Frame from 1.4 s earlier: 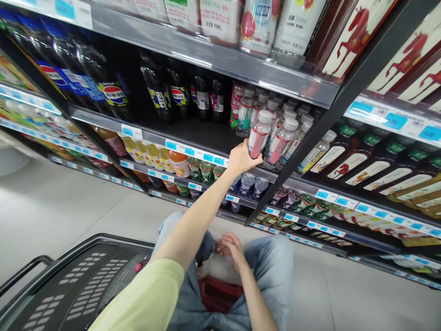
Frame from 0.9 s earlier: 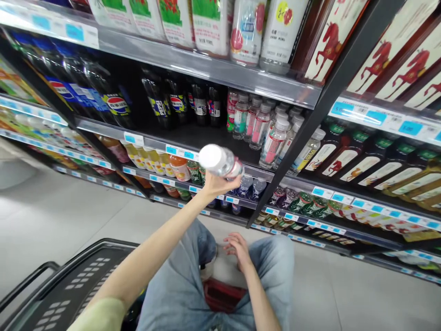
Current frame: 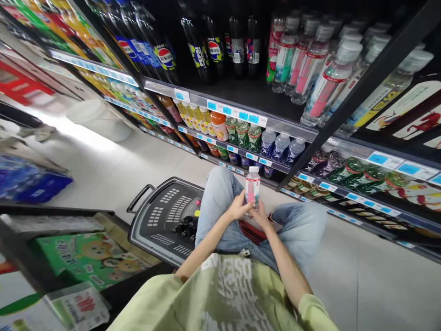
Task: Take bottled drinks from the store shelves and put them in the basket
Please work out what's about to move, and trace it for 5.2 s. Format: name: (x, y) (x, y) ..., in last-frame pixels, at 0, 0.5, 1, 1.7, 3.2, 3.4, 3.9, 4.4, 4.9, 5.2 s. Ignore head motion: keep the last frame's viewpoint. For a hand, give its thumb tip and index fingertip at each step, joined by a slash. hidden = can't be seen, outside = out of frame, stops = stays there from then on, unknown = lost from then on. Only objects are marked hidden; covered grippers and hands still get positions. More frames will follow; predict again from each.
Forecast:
clear bottle with pink label and white cap: (252, 189) (252, 188) (258, 191) (267, 198) (270, 200) (270, 200) (268, 200) (258, 214) (243, 219) (189, 196)
left hand: (257, 201)/(253, 195) (255, 201)/(252, 192) (256, 206)/(253, 191) (254, 213)/(262, 196) (259, 219)/(260, 198) (257, 217)/(261, 202) (261, 219)/(260, 202) (252, 196)/(251, 192) (242, 213)/(236, 214) (171, 190)/(164, 192)

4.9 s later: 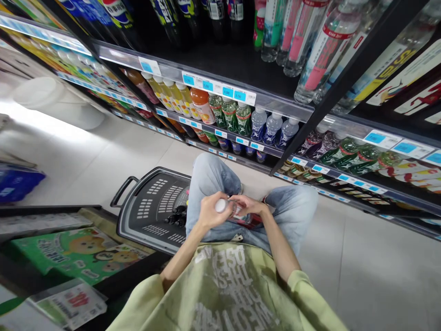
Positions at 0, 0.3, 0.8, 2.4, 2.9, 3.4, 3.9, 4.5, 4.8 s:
clear bottle with pink label and white cap: (233, 209) (169, 189) (171, 190) (184, 201) stops
clear bottle with pink label and white cap: (327, 52) (327, 52) (327, 52) (327, 52) (327, 52) (334, 56) (328, 50) (302, 158) (262, 202)
left hand: (231, 203)/(225, 204) (146, 184)/(138, 187) (162, 186)/(155, 189) (186, 199)/(183, 200) (197, 200)/(198, 193) (225, 199)/(226, 191) (222, 198)/(224, 192) (217, 195)/(221, 189) (244, 201)/(249, 194)
right hand: (237, 217)/(229, 204) (237, 193)/(240, 193) (239, 193)/(243, 195) (243, 198)/(243, 197) (288, 126)/(303, 118) (297, 97)/(336, 73) (296, 92)/(327, 69) (267, 152)/(289, 142) (249, 209)/(259, 202)

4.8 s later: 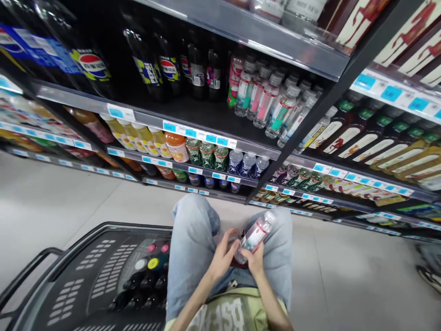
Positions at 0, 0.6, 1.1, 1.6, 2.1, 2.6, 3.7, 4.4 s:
clear bottle with pink label and white cap: (254, 236) (240, 245) (236, 245) (237, 249) (239, 257) (229, 259) (147, 293) (129, 251)
left hand: (235, 240)/(238, 231) (237, 236)/(239, 236) (240, 238)/(240, 232) (236, 235)/(236, 231) (236, 236)/(237, 232) (231, 231)/(234, 231) (116, 280)/(107, 296) (128, 247)/(115, 251)
right hand: (240, 248)/(248, 237) (247, 238)/(233, 242) (243, 240)/(234, 249) (243, 239)/(228, 250) (244, 238)/(221, 265) (227, 262)/(226, 252) (206, 287)/(201, 289) (196, 285)/(197, 291)

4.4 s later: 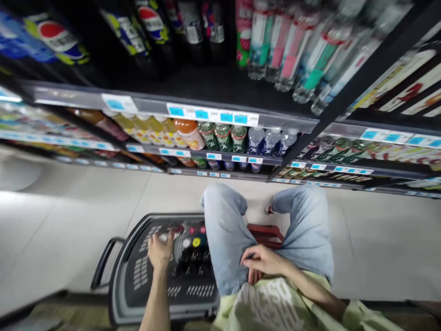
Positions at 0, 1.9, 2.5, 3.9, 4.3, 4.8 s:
clear bottle with green label and white cap: (261, 40) (261, 40) (255, 45) (266, 84) (294, 123) (266, 118)
left hand: (172, 230)/(162, 233) (222, 205)/(212, 192) (220, 200)/(210, 186) (220, 203)/(212, 188) stops
right hand: (241, 265)/(241, 267) (231, 218)/(231, 221) (238, 23)/outside (270, 34)/(281, 47) (293, 70)/(311, 38) (264, 76)/(276, 69)

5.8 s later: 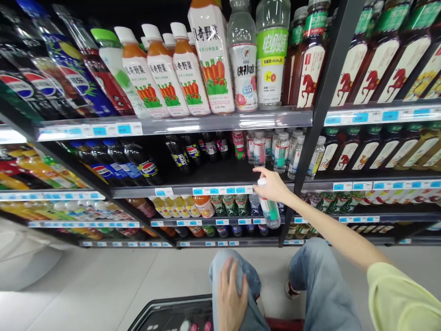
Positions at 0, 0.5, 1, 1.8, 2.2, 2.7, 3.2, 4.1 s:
clear bottle with green label and white cap: (269, 205) (306, 292) (305, 284) (302, 288) (305, 283) (305, 286) (302, 283) (304, 303)
left hand: (242, 275)/(239, 260) (319, 327)/(302, 301) (310, 313)/(296, 293) (284, 288)/(300, 309) (307, 308)/(294, 287) (308, 315)/(293, 288) (283, 289)/(301, 302) (303, 307)/(298, 285)
right hand: (256, 186)/(253, 174) (297, 256)/(306, 260) (305, 252)/(307, 252) (305, 250)/(309, 251) (305, 251)/(308, 250) (305, 254)/(309, 251) (305, 252)/(308, 252) (290, 302)/(284, 265)

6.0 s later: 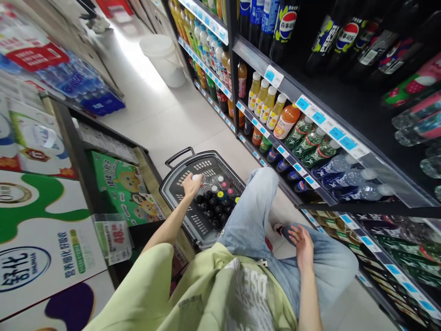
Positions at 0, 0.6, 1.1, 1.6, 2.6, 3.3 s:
clear bottle with green label and white cap: (201, 180) (211, 175) (213, 176) stops
left hand: (203, 176)/(200, 180) (214, 174)/(210, 174) (217, 174)/(214, 172) (216, 174)/(210, 172) (254, 205)/(256, 187) (255, 201)/(255, 181)
right hand: (302, 230)/(298, 226) (290, 227)/(287, 227) (284, 223)/(282, 226) (271, 229)/(271, 229) (272, 231)/(271, 226) (271, 230)/(270, 223)

